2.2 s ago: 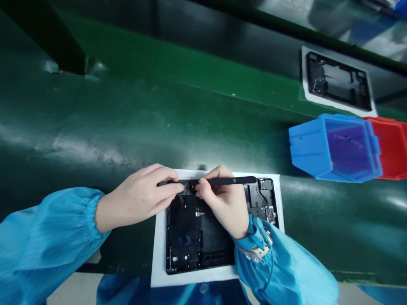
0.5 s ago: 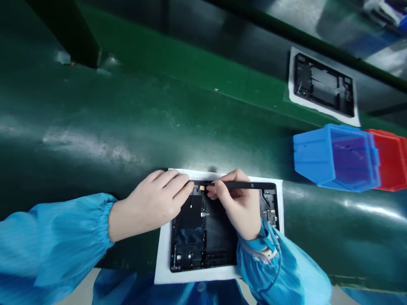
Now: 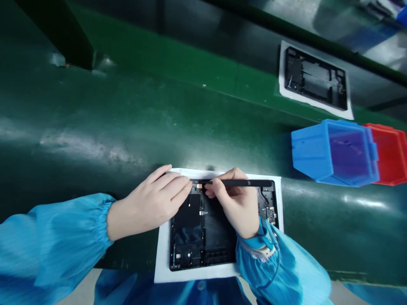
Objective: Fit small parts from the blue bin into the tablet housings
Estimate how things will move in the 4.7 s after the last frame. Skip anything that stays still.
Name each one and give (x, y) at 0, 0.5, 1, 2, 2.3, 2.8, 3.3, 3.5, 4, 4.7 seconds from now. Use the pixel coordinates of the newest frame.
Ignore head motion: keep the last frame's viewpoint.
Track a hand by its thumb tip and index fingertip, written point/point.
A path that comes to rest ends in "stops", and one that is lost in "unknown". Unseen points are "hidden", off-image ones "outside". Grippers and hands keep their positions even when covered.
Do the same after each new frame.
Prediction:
black tweezers: (240, 182) (241, 186) (250, 185) (217, 192) (200, 231) (207, 206) (251, 203) (236, 199) (222, 199) (367, 241)
black tablet housing on white sheet: (221, 225) (222, 226) (224, 225) (224, 228) (224, 226) (224, 226) (224, 225) (224, 227) (227, 235) (237, 251)
small flex circuit with wire: (198, 186) (199, 186) (200, 186) (198, 186) (198, 185) (197, 185) (199, 186) (197, 186) (190, 189) hidden
left hand: (178, 193)/(190, 185) (177, 193)/(191, 184) (178, 192)/(197, 184) (182, 205)/(188, 186) (189, 213)/(191, 183) (182, 203)/(192, 187) (183, 203)/(192, 187) (181, 199)/(190, 188) (151, 149)/(153, 137) (195, 187)/(189, 186)
right hand: (213, 178)/(215, 184) (215, 180)/(215, 186) (221, 177)/(224, 185) (210, 185)/(210, 189) (196, 199)/(195, 207) (203, 191)/(201, 192) (225, 190)/(212, 189) (208, 186)/(204, 184) (199, 194)/(195, 185) (339, 234)/(339, 217)

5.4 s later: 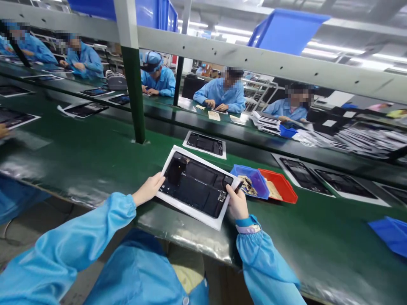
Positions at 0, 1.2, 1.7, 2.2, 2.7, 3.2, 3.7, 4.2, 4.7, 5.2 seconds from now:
black tweezers: (238, 187) hidden (213, 202) (214, 201) (248, 179) (246, 177) (247, 178) (262, 171) (259, 164) (253, 164)
black tablet housing on white sheet: (196, 186) (244, 156) stops
small flex circuit with wire: hidden hidden hidden hidden hidden hidden hidden (252, 171) (240, 163) (237, 162)
left hand: (167, 178)/(165, 182) (227, 163)/(227, 163) (181, 174)/(181, 175) (182, 175)/(182, 174) (182, 177)/(185, 178) (190, 175)/(192, 177) (205, 176)/(208, 179) (206, 174)/(209, 175) (239, 164)/(239, 165) (235, 163)/(236, 163)

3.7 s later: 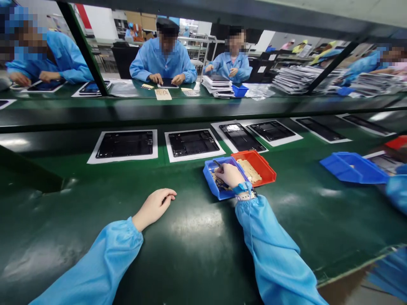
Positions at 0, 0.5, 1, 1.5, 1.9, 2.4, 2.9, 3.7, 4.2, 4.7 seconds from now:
black tweezers: (219, 166) (234, 159) (231, 168) (224, 172) (268, 152) (227, 173) (225, 175) (221, 179) hidden hidden
small flex circuit with wire: hidden (222, 163) (207, 173) (202, 172) (199, 173) (201, 178) (203, 177) (200, 179) hidden hidden
left hand: (170, 195)/(176, 195) (170, 193)/(176, 191) (206, 175)/(207, 175) (200, 174)/(202, 174) (195, 174)/(197, 178) (194, 174)/(196, 181) (198, 178)/(198, 177) (192, 178)/(195, 183) (209, 170)/(209, 173) (252, 153)/(251, 159)
right hand: (214, 170)/(217, 172) (229, 163)/(226, 163) (214, 169)/(212, 168) (205, 169)/(199, 170) (255, 155)/(255, 158) (214, 171)/(208, 172) (205, 178)/(205, 178) (202, 181)/(202, 184) unknown

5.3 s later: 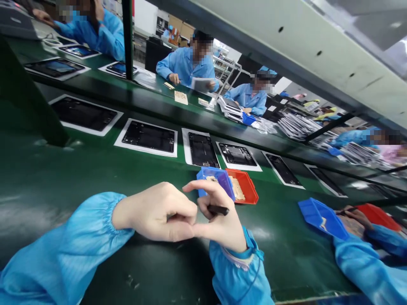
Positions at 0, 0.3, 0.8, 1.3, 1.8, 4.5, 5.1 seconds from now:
black tweezers: (218, 210) (229, 213) (207, 216) (198, 202) (198, 203) (200, 214) (161, 197)
black tablet housing on white sheet: (202, 150) (202, 150) (202, 150) (202, 150) (202, 150) (154, 246) (149, 242)
small flex circuit with wire: (193, 225) (159, 206) (158, 184) (159, 194) (163, 198) (179, 217) (138, 201)
left hand: (199, 231)/(181, 232) (150, 193)/(143, 207) (142, 177)/(136, 188) (152, 187)/(141, 200) (157, 191)/(147, 206) (133, 238)/(134, 231) (127, 211)/(126, 215)
right hand: (181, 230)/(189, 184) (209, 225)/(207, 190) (192, 214)/(199, 198) (199, 199)/(187, 193) (195, 198)/(184, 197) (188, 205)/(185, 207) (152, 194)/(151, 197)

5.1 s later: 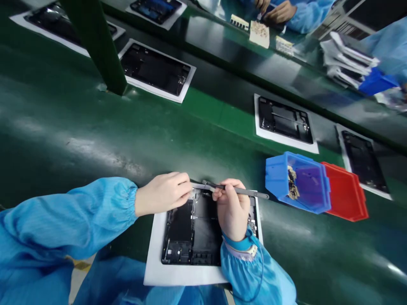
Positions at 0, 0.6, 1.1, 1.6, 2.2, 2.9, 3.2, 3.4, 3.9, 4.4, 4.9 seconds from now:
black tweezers: (238, 191) (217, 189) (216, 190) (216, 192) (217, 193) (223, 192) (233, 198) (243, 204) (196, 217) (180, 224) (227, 201)
small flex circuit with wire: (205, 184) (189, 192) (187, 192) (188, 192) (190, 191) (192, 193) (195, 193) (196, 193) (191, 194) stops
left hand: (190, 190)/(185, 191) (177, 191)/(173, 194) (178, 191)/(173, 194) (179, 192)/(179, 192) (178, 194)/(185, 190) (178, 193)/(186, 192) (182, 214)/(192, 190) (185, 218)/(195, 192) (176, 203)/(182, 191) (179, 216)/(185, 192) (176, 212)/(186, 194)
right hand: (226, 182)/(222, 184) (199, 184)/(201, 190) (197, 186)/(199, 189) (197, 188)/(199, 191) (199, 189)/(202, 192) (205, 187)/(205, 192) (212, 188)/(213, 192) (225, 192)/(220, 194) (194, 203)/(193, 206) (188, 205)/(186, 211) (221, 198)/(202, 197)

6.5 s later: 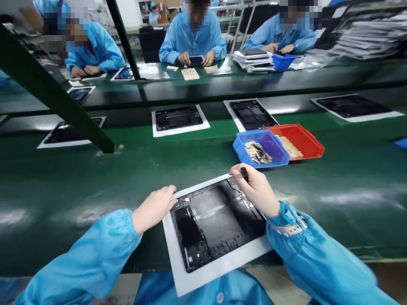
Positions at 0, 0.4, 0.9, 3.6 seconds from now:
black tweezers: (244, 174) (248, 173) (258, 163) (250, 143)
black tablet housing on white sheet: (218, 223) (210, 207) (205, 197) (177, 121)
black tablet housing on white sheet: (179, 118) (179, 118) (171, 116) (130, 121)
left hand: (175, 197)/(175, 196) (165, 186)/(170, 187) (146, 123)/(141, 127) (204, 135)/(200, 129)
right hand: (233, 170)/(233, 177) (235, 172)/(234, 162) (236, 163)/(245, 173) (250, 148)/(250, 146)

